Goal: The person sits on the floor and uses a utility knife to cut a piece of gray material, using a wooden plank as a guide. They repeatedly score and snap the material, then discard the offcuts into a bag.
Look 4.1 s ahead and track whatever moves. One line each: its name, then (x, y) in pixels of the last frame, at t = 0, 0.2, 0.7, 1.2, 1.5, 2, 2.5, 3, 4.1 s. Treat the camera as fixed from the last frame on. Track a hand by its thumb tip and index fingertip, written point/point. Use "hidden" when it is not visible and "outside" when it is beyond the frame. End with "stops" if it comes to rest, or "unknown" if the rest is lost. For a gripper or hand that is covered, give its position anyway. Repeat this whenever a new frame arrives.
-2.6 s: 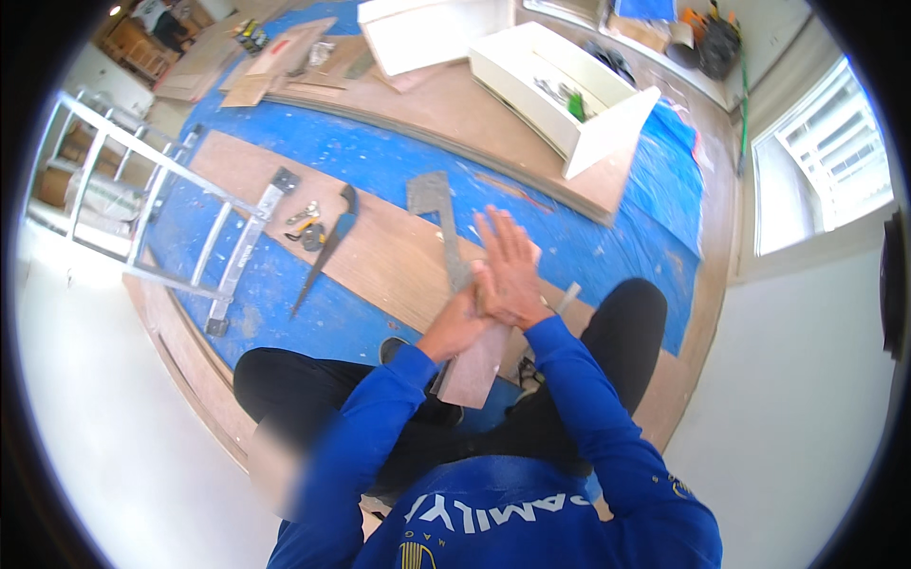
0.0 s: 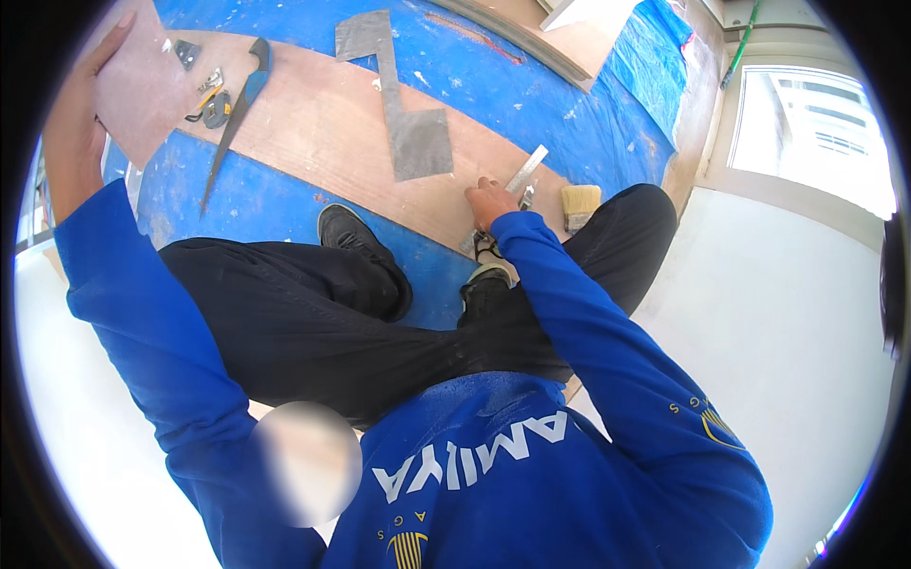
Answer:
short plywood planks: hidden (139, 84) (102, 69) (92, 68) (87, 81) (151, 21) (240, 77) (69, 269) hidden
notched gray and white laminate offcut: (391, 97) (391, 97) (390, 87) (389, 77) (413, 72) outside outside (863, 178) hidden
metal try square: (522, 174) (541, 191) (531, 177) (531, 177) (531, 177) (531, 177) (531, 177) (531, 177) hidden
right hand: (474, 205)/(477, 198) (484, 208)/(484, 200) (410, 146)/(428, 106) (394, 125)/(414, 91) (430, 113)/(442, 89) (496, 30)/(468, 31) (633, 3)/(625, 3) (828, 300)/(820, 254) unknown

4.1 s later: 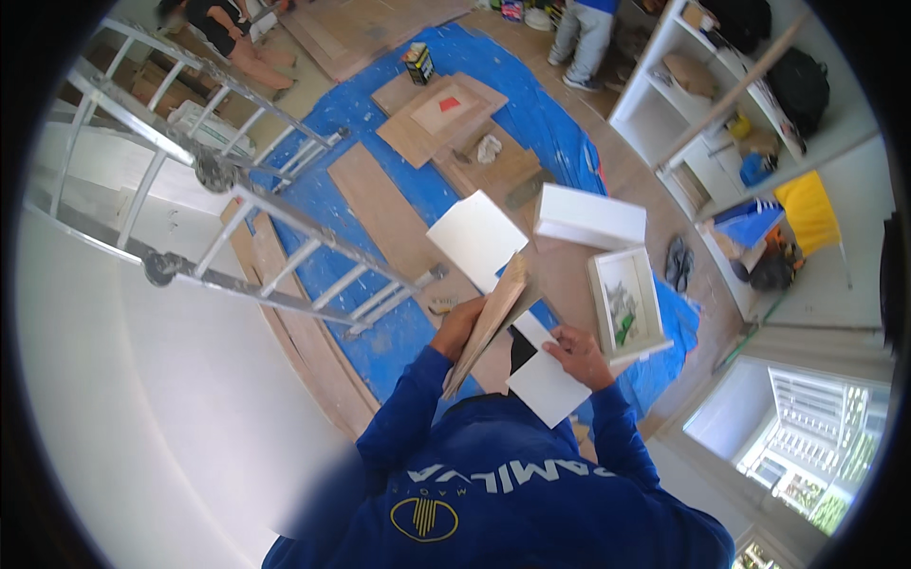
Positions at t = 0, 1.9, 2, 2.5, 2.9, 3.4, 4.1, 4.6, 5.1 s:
short plywood planks: (491, 321) (280, 56) (278, 54) (278, 41) (251, 56) (239, 93) (245, 113) (259, 90) (253, 115)
notched gray and white laminate offcut: (524, 321) (303, 44) (302, 43) (313, 33) (284, 33) (245, 47) (194, 84) (184, 98) (183, 96)
left hand: (487, 295)/(501, 307) (274, 53)/(284, 52) (272, 51)/(282, 50) (271, 39)/(279, 40) (246, 52)/(255, 54) (225, 98)/(241, 95) (234, 117)/(253, 113) (248, 95)/(268, 90) (242, 120)/(261, 115)
right hand: (546, 345)/(549, 342) (321, 36)/(319, 37) (319, 35)/(318, 35) (327, 22)/(329, 21) (297, 13)/(298, 12) (254, 32)/(255, 32) (192, 82)/(192, 86) (184, 98)/(182, 102) (183, 98)/(183, 103)

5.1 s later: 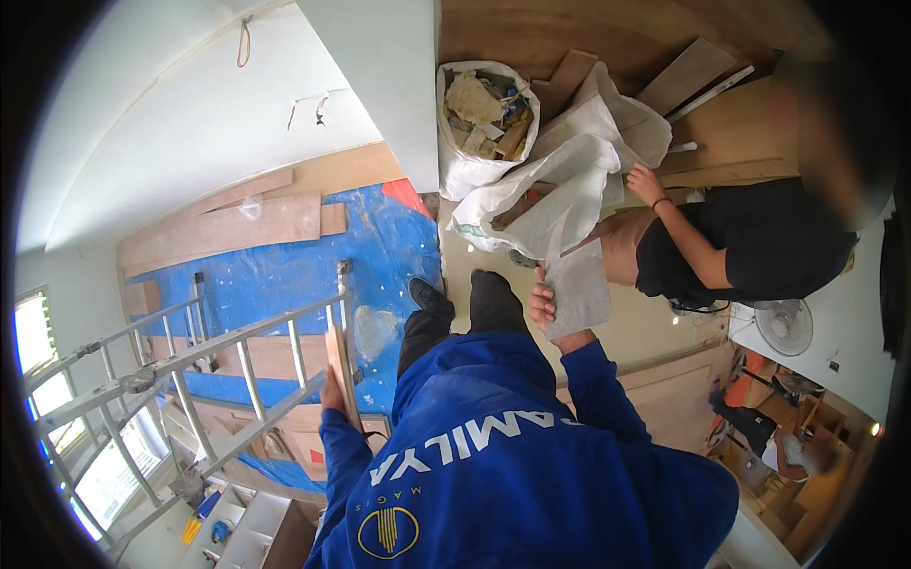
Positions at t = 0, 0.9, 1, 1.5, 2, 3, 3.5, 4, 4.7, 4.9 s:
short plywood planks: (342, 376) (419, 423) (415, 421) (407, 389) (407, 386) (468, 411) (514, 408) (483, 447) (503, 463) (500, 481)
notched gray and white laminate offcut: (572, 270) (555, 207) (555, 207) (574, 206) (560, 208) hidden hidden hidden hidden hidden
left hand: (324, 369)/(337, 381) (403, 420)/(417, 428) (398, 417)/(414, 425) (386, 379)/(397, 391) (390, 382)/(406, 392) (451, 424)/(470, 426) (503, 426)/(524, 416) (484, 468)/(503, 448) (505, 482)/(515, 457) (502, 500)/(510, 472)
right hand: (560, 270)/(532, 269) (545, 214)/(525, 217) (545, 211)/(526, 214) (570, 211)/(543, 216) (566, 205)/(540, 223) (473, 173)/(470, 185) (355, 283)/(365, 287) (368, 399)/(366, 390) (331, 476)/(329, 471) (332, 493)/(330, 487)

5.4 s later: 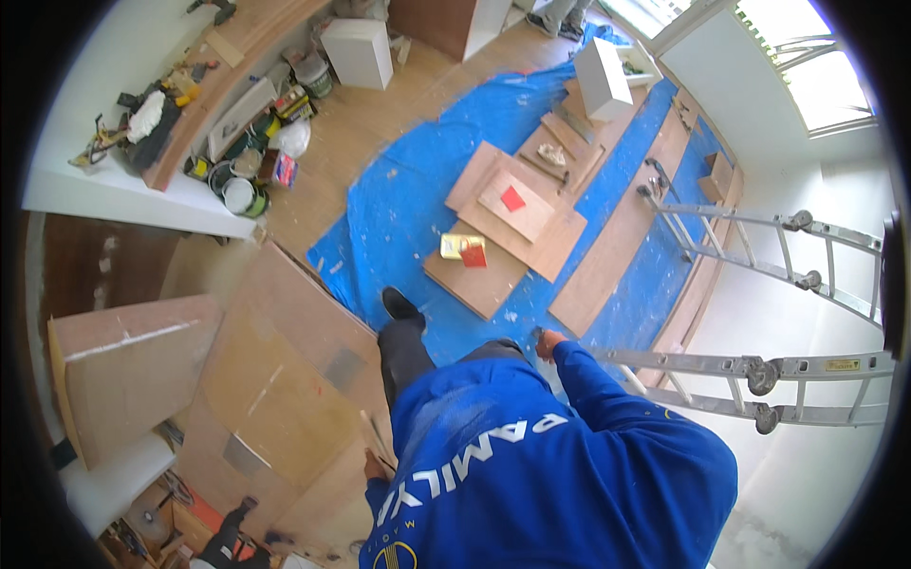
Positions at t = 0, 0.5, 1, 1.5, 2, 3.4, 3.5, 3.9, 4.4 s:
short plywood planks: (376, 444) (257, 367) (250, 209) (276, 76) (419, 18) (539, 102) (536, 111) (532, 176) (544, 177)
left hand: (360, 439)/(373, 446) (237, 350)/(255, 364) (258, 269)/(271, 290) (279, 56)/(280, 74) (440, 8)/(423, 16) (550, 103)/(545, 106) (546, 112)/(541, 114) (537, 149)/(554, 154) (571, 149)/(575, 157)
right hand: (532, 341)/(539, 347) (453, 277)/(457, 279) (450, 254)/(451, 261) (460, 144)/(457, 153) (401, 176)/(394, 175) (534, 97)/(528, 106) (530, 104)/(525, 113) (524, 168)/(523, 176) (537, 171)/(537, 178)

